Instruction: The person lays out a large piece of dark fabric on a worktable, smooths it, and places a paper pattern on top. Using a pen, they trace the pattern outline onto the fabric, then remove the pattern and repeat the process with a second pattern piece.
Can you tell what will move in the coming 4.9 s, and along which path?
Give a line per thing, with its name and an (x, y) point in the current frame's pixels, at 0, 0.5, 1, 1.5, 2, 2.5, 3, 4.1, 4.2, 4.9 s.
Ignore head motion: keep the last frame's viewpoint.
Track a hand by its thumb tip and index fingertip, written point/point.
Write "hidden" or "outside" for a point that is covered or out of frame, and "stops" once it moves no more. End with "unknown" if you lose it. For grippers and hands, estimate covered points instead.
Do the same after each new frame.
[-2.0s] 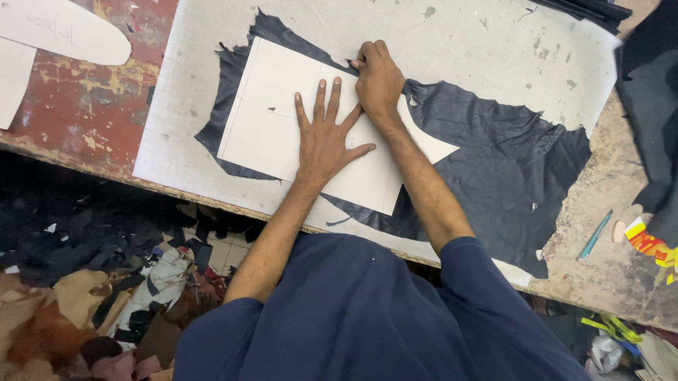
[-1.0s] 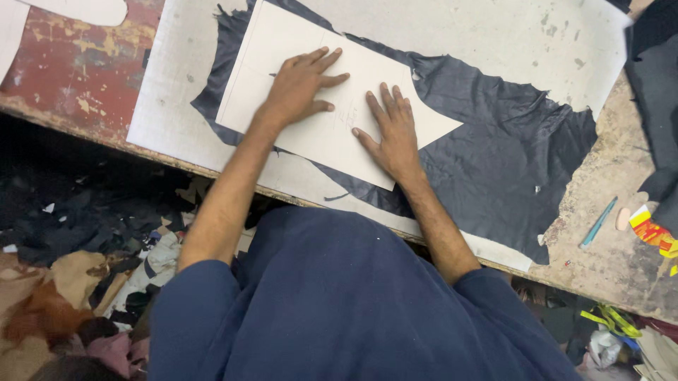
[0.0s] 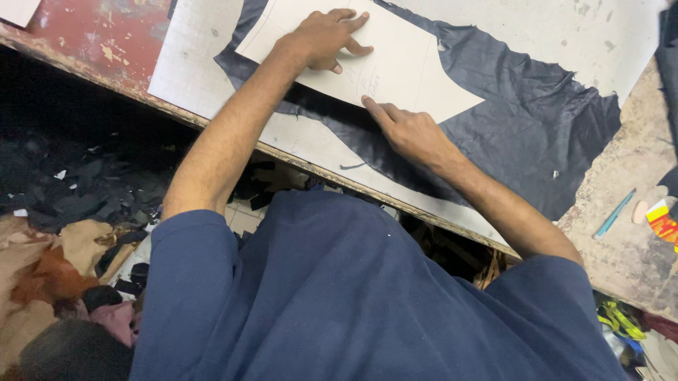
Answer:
teal pen-like cutter: (614, 214) (614, 214) (614, 214) (614, 214) (614, 214) (614, 214) (614, 214) (646, 191) (642, 180) (467, 126)
left hand: (340, 75)/(373, 49) (327, 97)/(376, 47) (327, 90)/(366, 33) (362, 73)/(332, 1) (363, 72)/(332, 2) (364, 73)/(332, 1) (357, 74)/(326, 5) (395, 99)/(418, 85) (406, 111)/(436, 97) (399, 134)/(470, 105)
right hand: (389, 126)/(367, 98) (369, 141)/(347, 119) (366, 143)/(352, 86) (345, 137)/(351, 81) (343, 130)/(351, 82) (365, 127)/(373, 78) (442, 154)/(454, 130) (643, 193)/(659, 193) (630, 187)/(648, 184) (468, 118)/(487, 107)

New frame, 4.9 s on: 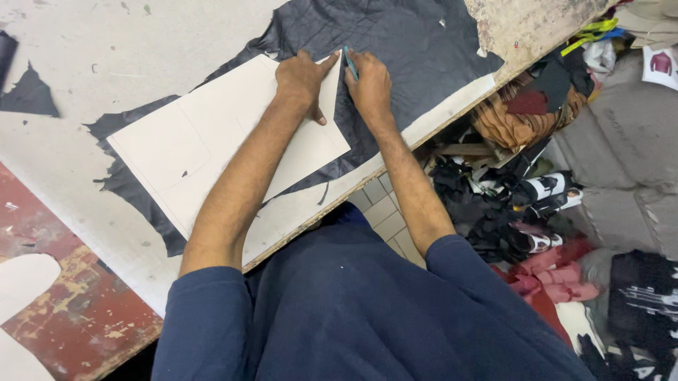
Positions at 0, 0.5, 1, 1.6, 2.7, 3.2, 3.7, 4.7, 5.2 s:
teal pen-like cutter: (351, 66) (339, 119) (368, 178) (353, 120) (260, 192) (370, 126) (327, 149) (131, 184) outside
left hand: (319, 127)/(335, 50) (323, 130)/(337, 50) (323, 128)/(338, 49) (194, 199)/(184, 177) unknown
right hand: (346, 65)/(348, 43) (334, 123)/(340, 105) (364, 179)/(359, 158) (352, 126)/(334, 118) (261, 187)/(249, 193) (377, 118)/(357, 127) (332, 146)/(315, 145) (187, 204)/(182, 216) (70, 41)/(64, 47)

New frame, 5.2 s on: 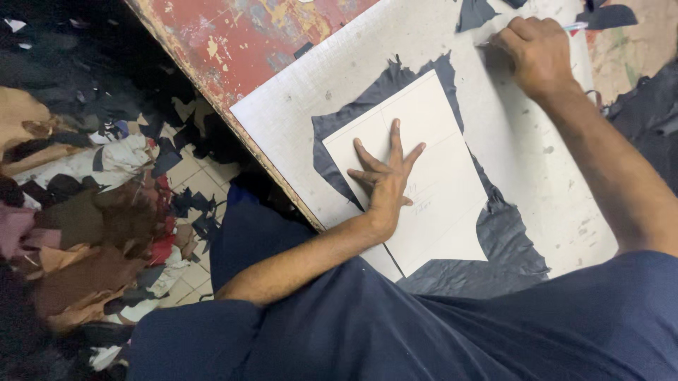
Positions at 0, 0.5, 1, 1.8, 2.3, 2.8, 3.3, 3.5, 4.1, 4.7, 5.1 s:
large white card pattern: (411, 178) (411, 178) (411, 178) (411, 178) (411, 178) (411, 178) (411, 178) (408, 177) (417, 178) (402, 125) outside
teal pen-like cutter: (570, 29) (459, 95) (469, 135) (510, 244) (488, 220) (478, 279) (495, 288) (497, 287) (465, 249) (460, 253) (458, 252)
cut dark leather panel: hidden hidden hidden hidden hidden hidden hidden hidden hidden outside (381, 3)
left hand: (404, 201)/(422, 142) (403, 204)/(429, 134) (397, 200)/(415, 128) (397, 195)/(424, 127) (414, 220)/(458, 200) (407, 218)/(462, 197) (415, 212)/(450, 178) (401, 161)/(400, 108) (404, 138)/(420, 94) (410, 55)/(393, 68) (273, 42)/(283, 37)
right hand: (497, 49)/(495, 45) (465, 96)/(472, 88) (456, 102)/(458, 82) (504, 229)/(506, 223) (489, 221)/(499, 218) (469, 244)/(470, 238) (484, 277)/(485, 270) (489, 277)/(488, 271) (453, 245)/(474, 242) (453, 245)/(470, 251) (454, 250)/(466, 249)

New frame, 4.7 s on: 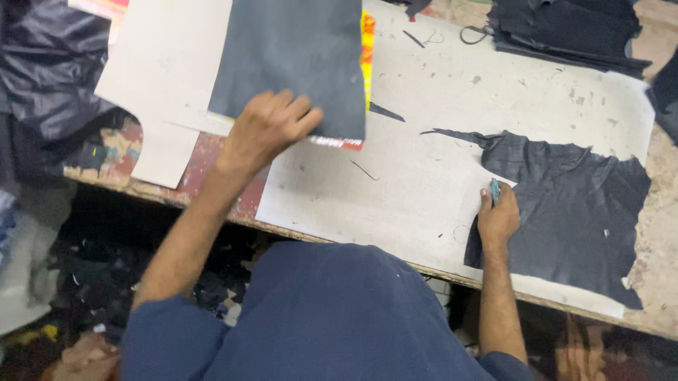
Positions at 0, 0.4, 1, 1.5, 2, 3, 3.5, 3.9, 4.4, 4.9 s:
large white card pattern: (339, 140) (246, 71) (290, 162) stops
teal pen-like cutter: (495, 192) (491, 192) (499, 220) (619, 294) (614, 296) outside (540, 218) (497, 219) (407, 202) (235, 72)
cut dark leather panel: (295, 61) (289, 100) (309, 90) stops
left hand: (303, 106)/(298, 117) (255, 164)/(257, 157) (432, 252)/(442, 246) (561, 288)/(573, 251) (503, 155)/(496, 126) (480, 141)/(470, 136) (409, 155)/(400, 149) (232, 153)/(213, 165) (280, 132)/(260, 134) (231, 134)/(194, 117)
right hand: (483, 191)/(500, 184) (487, 193)/(495, 184) (497, 223)/(502, 208) (616, 291)/(627, 282) (611, 296)/(623, 283) outside (537, 221)/(538, 210) (490, 218)/(491, 209) (396, 199)/(397, 188) (223, 76)/(223, 46)

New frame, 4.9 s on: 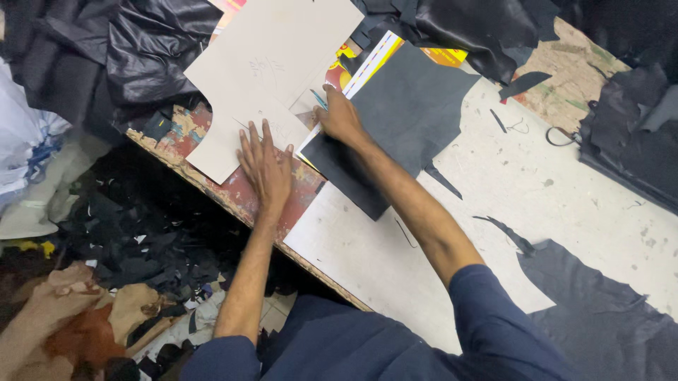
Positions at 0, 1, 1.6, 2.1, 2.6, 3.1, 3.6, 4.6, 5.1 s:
teal pen-like cutter: (320, 99) outside outside outside outside outside outside outside outside
small polygonal card pattern with printed back: hidden outside outside outside outside outside (585, 353) (564, 351) (560, 346)
right hand: (307, 100)/(319, 72) outside outside outside outside outside outside outside outside

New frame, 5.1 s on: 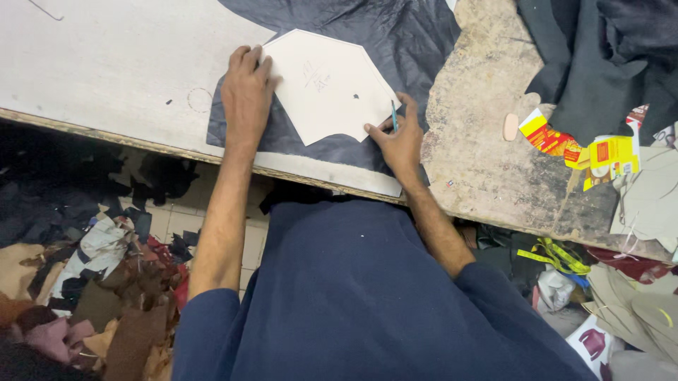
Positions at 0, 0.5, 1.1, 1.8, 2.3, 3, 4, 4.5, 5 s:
teal pen-like cutter: (395, 116) (330, 142) (392, 112) (404, 119) (426, 111) (352, 162) (399, 162) (390, 173) (383, 178)
small polygonal card pattern with printed back: (326, 85) (303, 82) (319, 85) (345, 82) (325, 68) (337, 87) (336, 94) (329, 99) (329, 101)
left hand: (276, 83)/(266, 57) (311, 126)/(272, 62) (308, 122)/(274, 64) (322, 81)/(334, 35) (293, 87)/(290, 76) (231, 130)/(221, 117) (304, 156)/(295, 139) (290, 153)/(287, 141) (305, 147)/(299, 142)
right hand: (369, 127)/(401, 93) (340, 130)/(349, 101) (369, 120)/(392, 97) (393, 101)/(406, 80) (408, 105)/(402, 88) (363, 155)/(345, 143) (392, 159)/(388, 134) (390, 169)/(381, 143) (387, 185)/(378, 153)

